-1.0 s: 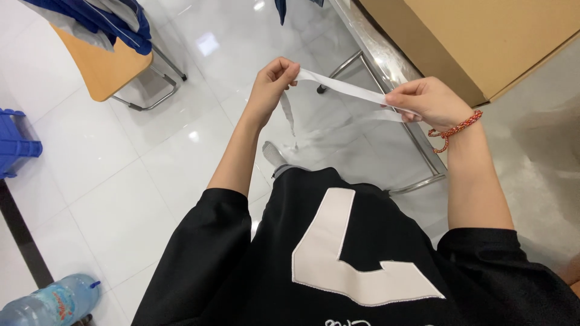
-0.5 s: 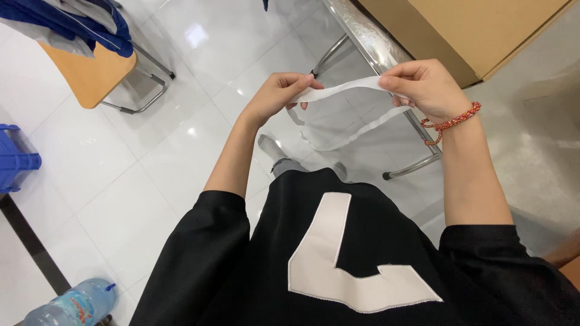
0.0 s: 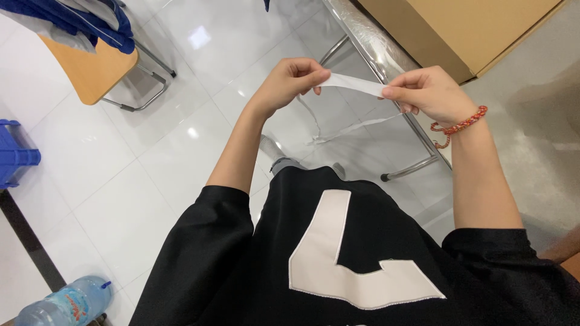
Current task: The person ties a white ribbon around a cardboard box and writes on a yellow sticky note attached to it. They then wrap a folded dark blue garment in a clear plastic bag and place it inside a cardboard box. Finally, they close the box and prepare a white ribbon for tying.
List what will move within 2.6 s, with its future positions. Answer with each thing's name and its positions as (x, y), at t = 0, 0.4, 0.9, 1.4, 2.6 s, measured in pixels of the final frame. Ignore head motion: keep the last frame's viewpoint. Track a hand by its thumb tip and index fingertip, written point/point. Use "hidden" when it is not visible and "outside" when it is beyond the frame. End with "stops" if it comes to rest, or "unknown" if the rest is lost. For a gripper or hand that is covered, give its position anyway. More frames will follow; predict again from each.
white ribbon: (353, 83) (379, 100) (400, 91) (432, 42) outside
flat brown cardboard box: (464, 27) (464, 27) (464, 27) (464, 27) outside
left hand: (329, 72)/(323, 86) (342, 84)/(337, 98) (343, 77)/(330, 88) outside/(333, 0) outside
right hand: (382, 92)/(382, 100) (424, 102)/(424, 112) (462, 99)/(462, 108) (522, 86)/(517, 97) (531, 34)/(514, 42)

